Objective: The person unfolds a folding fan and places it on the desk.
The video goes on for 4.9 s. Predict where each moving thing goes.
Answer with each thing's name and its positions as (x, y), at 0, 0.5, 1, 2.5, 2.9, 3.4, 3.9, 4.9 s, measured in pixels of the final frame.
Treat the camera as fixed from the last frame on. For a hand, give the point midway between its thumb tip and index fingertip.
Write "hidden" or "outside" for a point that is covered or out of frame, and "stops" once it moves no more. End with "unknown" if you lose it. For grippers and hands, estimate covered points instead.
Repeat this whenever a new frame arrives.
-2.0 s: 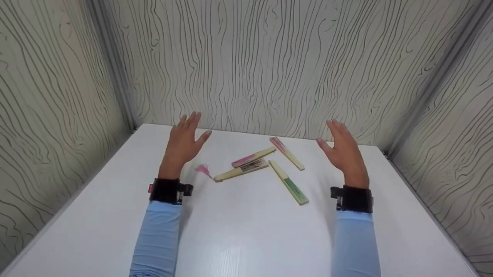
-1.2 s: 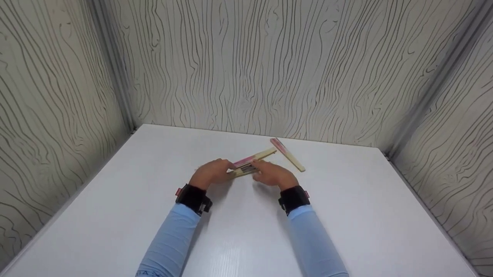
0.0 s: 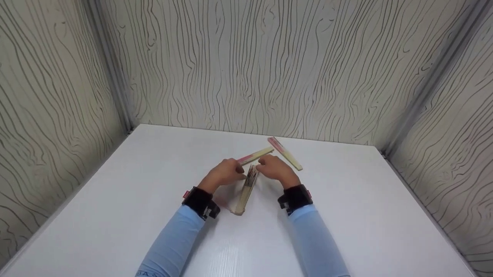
white floral folding fan with pink tassel: (246, 189) (246, 190) (246, 185) (256, 147) (254, 145) (256, 146) (256, 147) (256, 143)
left hand: (251, 185) (252, 192) (254, 181) (261, 159) (261, 159) (262, 158) (261, 160) (255, 156)
right hand: (263, 176) (263, 181) (254, 180) (263, 161) (262, 155) (262, 157) (264, 160) (267, 158)

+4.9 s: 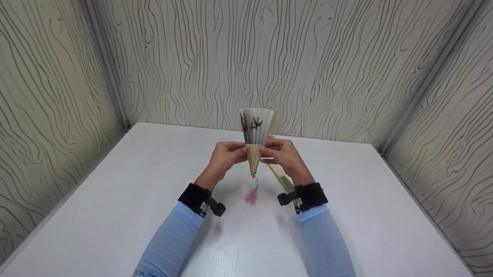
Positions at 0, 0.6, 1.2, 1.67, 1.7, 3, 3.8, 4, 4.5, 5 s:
white floral folding fan with pink tassel: (254, 142) (254, 137) (254, 136) (254, 136) (255, 136) (254, 126) (246, 113) (245, 114) (247, 121) (236, 117)
left hand: (254, 154) (252, 153) (250, 154) (249, 154) (249, 154) (244, 147) (231, 141) (230, 142) (229, 140) (211, 143)
right hand: (266, 156) (268, 152) (269, 152) (271, 152) (272, 151) (278, 145) (277, 142) (278, 142) (296, 139) (286, 158)

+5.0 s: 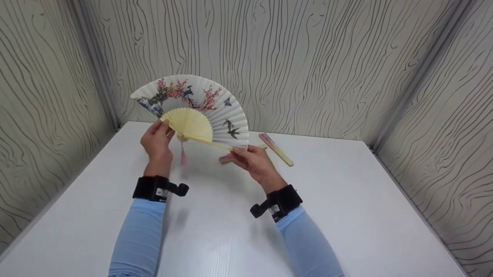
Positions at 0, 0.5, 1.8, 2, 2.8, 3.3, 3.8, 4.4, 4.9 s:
white floral folding fan with pink tassel: (192, 109) (160, 139) (162, 150) stops
pink and white folding fan: (226, 158) (226, 158) (226, 158) (226, 158) (226, 158) (226, 158) (242, 152) (229, 161) (227, 162)
left hand: (172, 127) (142, 141) (136, 154) (135, 153) (193, 122) (237, 144) (240, 168) (234, 172) (232, 171)
right hand: (239, 156) (193, 180) (189, 192) (189, 193) (258, 146) (260, 142) (250, 158) (238, 169) (233, 169)

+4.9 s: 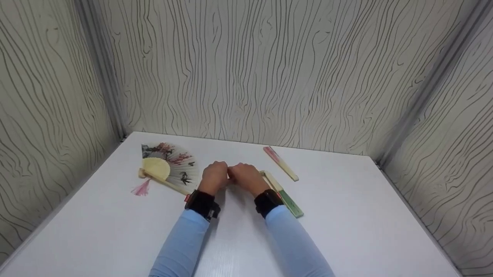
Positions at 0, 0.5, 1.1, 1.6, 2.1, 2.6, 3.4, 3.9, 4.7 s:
pink and white folding fan: (230, 176) (233, 164) (255, 165) (262, 156) (261, 154) (260, 156) (260, 155) (259, 152) (259, 144)
left hand: (236, 185) (234, 169) (257, 153) (267, 166) (267, 165) (267, 165) (264, 165) (259, 164) (252, 159)
right hand: (236, 183) (240, 174) (259, 167) (267, 155) (269, 159) (267, 161) (269, 160) (270, 159) (278, 157)

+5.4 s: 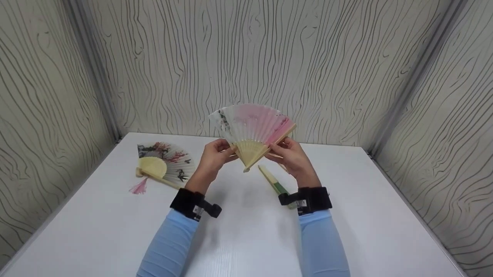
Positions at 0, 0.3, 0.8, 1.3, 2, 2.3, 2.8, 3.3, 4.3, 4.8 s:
pink and white folding fan: (250, 135) (250, 130) (245, 120) (238, 114) (232, 117) (228, 131) (225, 153) (225, 163) stops
left hand: (243, 153) (240, 148) (231, 143) (222, 144) (213, 135) (206, 134) (209, 155) (206, 160) (206, 153) (227, 130)
right hand: (275, 147) (278, 144) (282, 141) (278, 142) (279, 155) (254, 174) (246, 191) (245, 201) (246, 201) (284, 163)

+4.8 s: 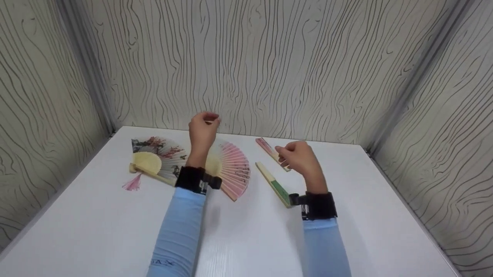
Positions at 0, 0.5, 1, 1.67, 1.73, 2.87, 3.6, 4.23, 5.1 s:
green folding fan: (275, 184) (275, 185) (280, 189) (259, 209) stops
pink and green folding fan: (273, 154) (273, 154) (273, 154) (273, 154) (273, 154) (272, 153) (272, 174) (273, 179) (253, 148)
left hand: (225, 126) (267, 166) (280, 192) unknown
right hand: (283, 161) (281, 189) (295, 199) (274, 213) (271, 214) (281, 168) (286, 202) (285, 189) (257, 165)

